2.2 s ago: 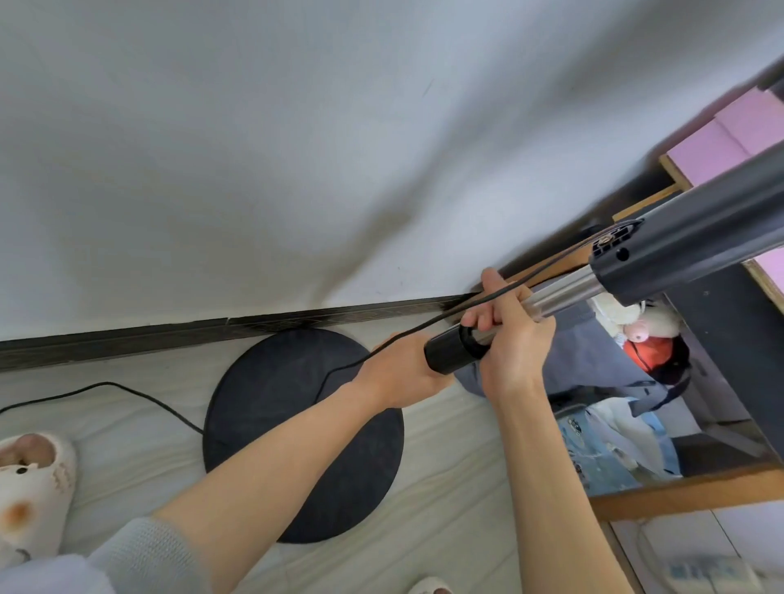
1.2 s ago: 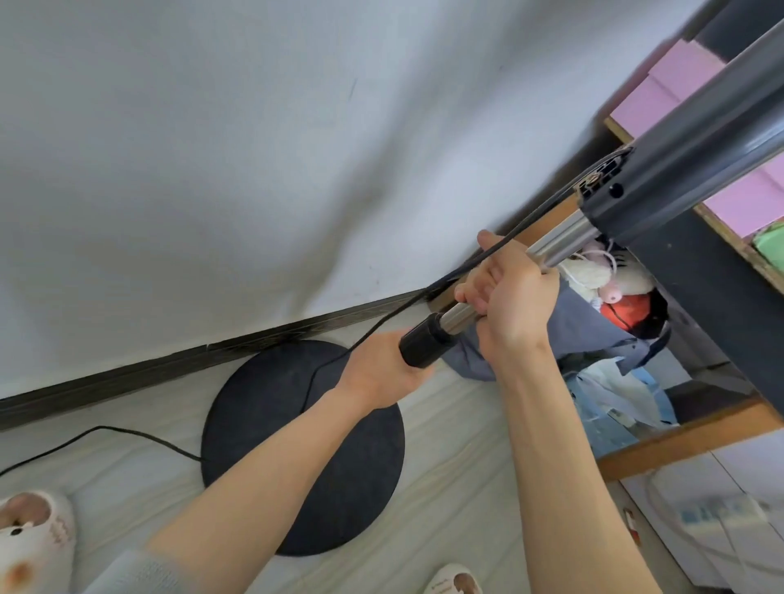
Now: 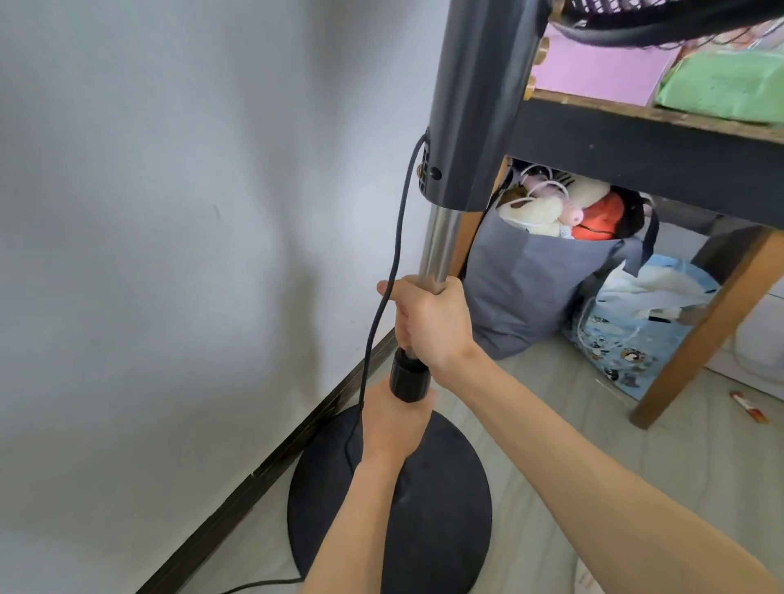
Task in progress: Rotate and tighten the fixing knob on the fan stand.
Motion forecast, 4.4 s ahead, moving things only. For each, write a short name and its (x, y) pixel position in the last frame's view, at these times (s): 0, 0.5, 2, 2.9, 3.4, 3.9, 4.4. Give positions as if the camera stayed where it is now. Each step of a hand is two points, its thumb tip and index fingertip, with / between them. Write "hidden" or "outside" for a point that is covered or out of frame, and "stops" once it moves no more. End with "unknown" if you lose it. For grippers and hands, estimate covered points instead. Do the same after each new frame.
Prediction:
black pedestal fan: (439, 251) (437, 262) (440, 328) (443, 273) (438, 325) (439, 317) (440, 315)
left hand: (432, 391)/(422, 393) (434, 393)/(423, 393) (425, 413)/(422, 416) (424, 411)/(423, 398) (433, 412)/(428, 395) stops
right hand: (384, 292)/(425, 303) (375, 321)/(392, 326) (402, 406)/(401, 368) (379, 306)/(422, 324) (390, 326)/(398, 313) (409, 395)/(411, 353) (414, 387)/(403, 353)

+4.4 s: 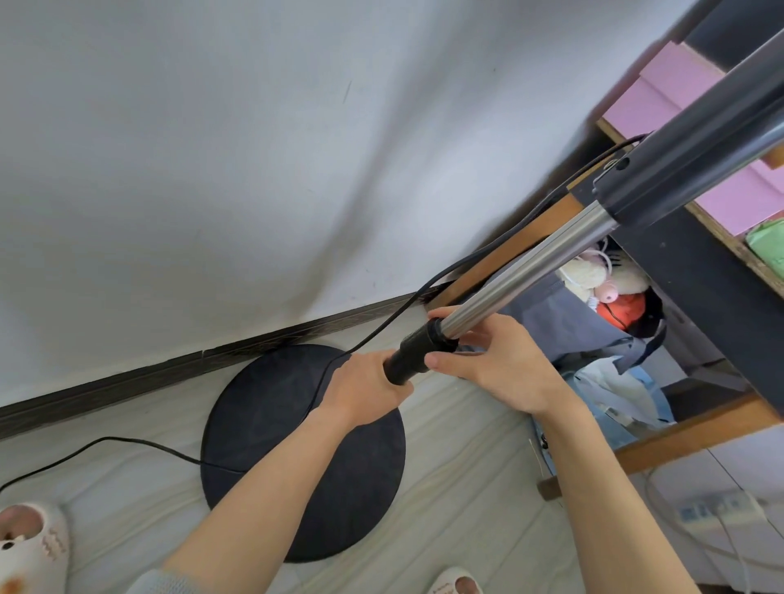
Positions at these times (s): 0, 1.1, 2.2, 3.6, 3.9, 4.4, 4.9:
left hand: (411, 384)/(418, 370) (414, 385)/(418, 369) (413, 384)/(410, 379) (412, 385)/(405, 381) stops
right hand: (426, 356)/(429, 322) (422, 334)/(443, 327) (433, 335)/(449, 324) (414, 356)/(434, 335) (412, 347)/(440, 337) (418, 358)/(427, 328) (409, 345)/(431, 326)

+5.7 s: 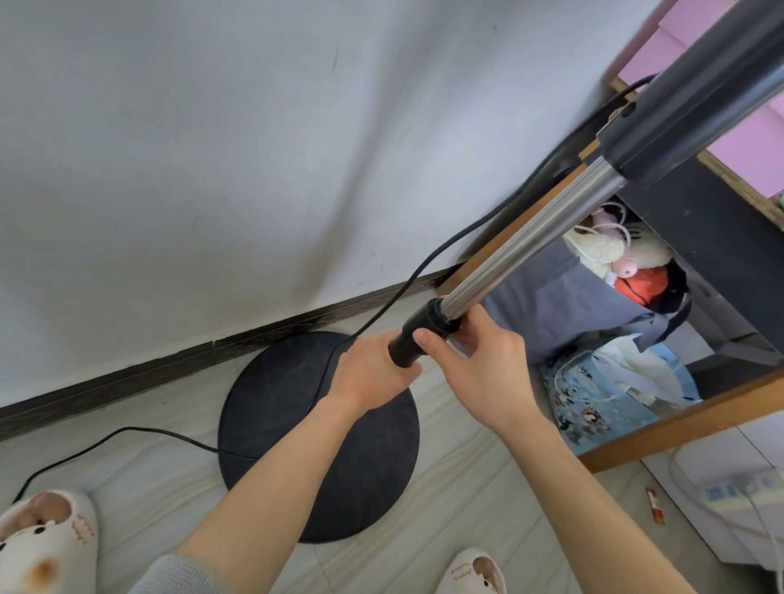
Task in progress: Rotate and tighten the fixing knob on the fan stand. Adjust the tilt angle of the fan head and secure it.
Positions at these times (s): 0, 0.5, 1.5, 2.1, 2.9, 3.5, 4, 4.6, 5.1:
black pedestal fan: (478, 284) (467, 293) (462, 300) (458, 298) (503, 294) hidden hidden hidden hidden
left hand: (418, 362)/(409, 364) (384, 388)/(384, 377) (389, 376)/(373, 368) (389, 375)/(372, 365) (383, 393)/(368, 372) (424, 330)/(425, 309) (364, 297)/(397, 285) (289, 266)/(306, 266) unknown
right hand: (418, 333)/(434, 311) (388, 317)/(407, 317) (397, 318)/(412, 313) (402, 304)/(418, 308) (391, 318)/(408, 322) (484, 371)/(475, 347) (544, 354)/(509, 296) (347, 237)/(343, 224) unknown

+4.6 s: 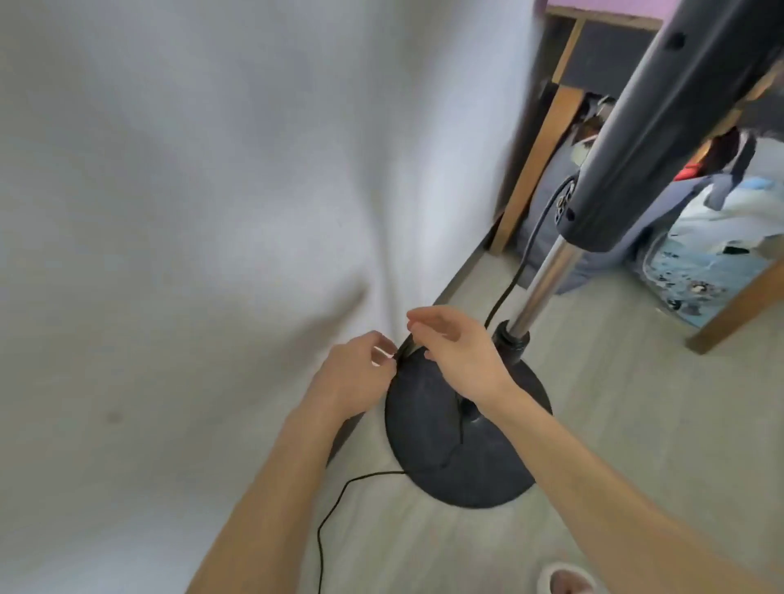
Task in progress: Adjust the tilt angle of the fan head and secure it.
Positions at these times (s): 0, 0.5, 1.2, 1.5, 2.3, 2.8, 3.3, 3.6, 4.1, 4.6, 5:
black pedestal fan: (582, 227) (582, 227) outside outside outside outside outside outside outside outside outside
left hand: (388, 361)/(397, 353) outside unknown

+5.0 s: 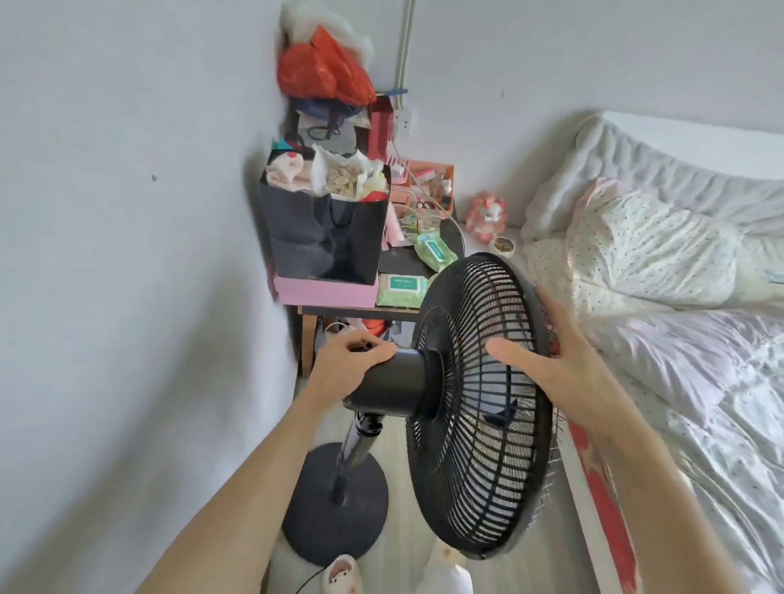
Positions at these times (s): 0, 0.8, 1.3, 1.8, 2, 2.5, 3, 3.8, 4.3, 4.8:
black pedestal fan: (431, 386) (415, 397) (422, 390) (431, 389) (431, 384) (420, 393) (424, 399) (434, 388) stops
black power cord: (309, 579) (309, 579) (309, 579) (342, 482) (341, 482) (334, 481) (277, 422) (314, 399) (334, 465) (350, 491)
left hand: (392, 343)/(392, 347) (365, 362)/(367, 365) (320, 433)/(321, 429) (330, 466)/(329, 465) (331, 467)/(329, 473) (327, 468)/(318, 489) (347, 409)/(334, 430) (365, 341)/(348, 367) (321, 391)/(340, 394) (330, 412)/(348, 407)
right hand: (486, 337)/(531, 282) (457, 337)/(514, 290) (343, 431)/(356, 356) (352, 428)/(360, 364) (352, 427)/(362, 362) (340, 420)/(351, 353) (347, 418)/(356, 355) (355, 417)/(367, 338) (352, 416)/(350, 341) (352, 413)/(357, 341)

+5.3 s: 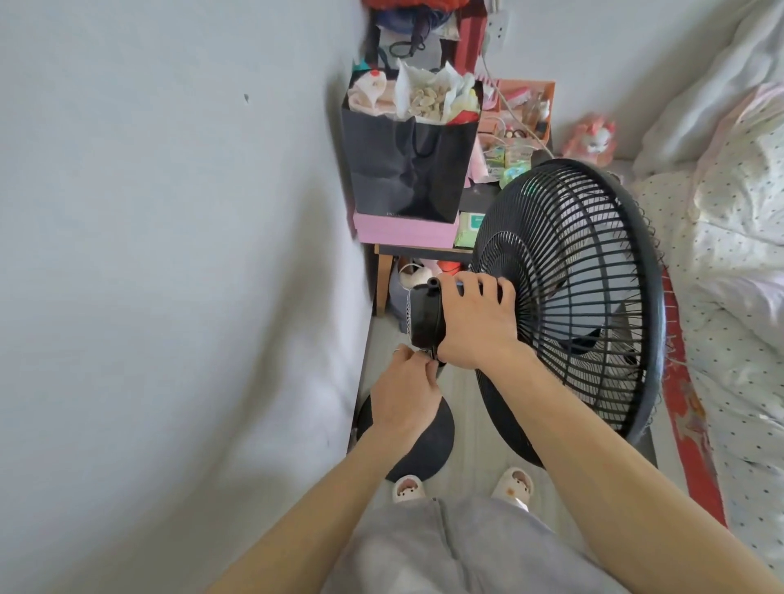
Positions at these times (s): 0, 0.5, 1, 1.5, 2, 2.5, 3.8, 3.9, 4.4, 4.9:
black pedestal fan: (514, 318) (516, 327) (535, 342) (529, 340) (533, 337) (526, 333) (525, 332) (528, 331) (526, 322) (521, 320)
black power cord: (432, 358) (369, 431) (514, 359) (470, 334) (451, 335) (427, 371) (488, 324) (485, 316) (452, 310) (441, 313)
left hand: (430, 357)/(429, 363) (442, 318)/(421, 330) (488, 304)/(464, 293) (444, 287)/(444, 296) (411, 343)/(426, 347) (425, 356)/(430, 363) (475, 271)/(444, 276) (474, 272)/(453, 283) (416, 317)/(429, 317) (418, 339)/(425, 348)
right hand: (436, 343)/(443, 275) (436, 345)/(442, 282) (453, 350)/(467, 285) (443, 363)/(452, 279) (435, 366)/(450, 285) (437, 359)/(449, 283) (436, 350)/(462, 277) (437, 347)/(465, 275) (435, 345)/(447, 272) (429, 345)/(444, 272)

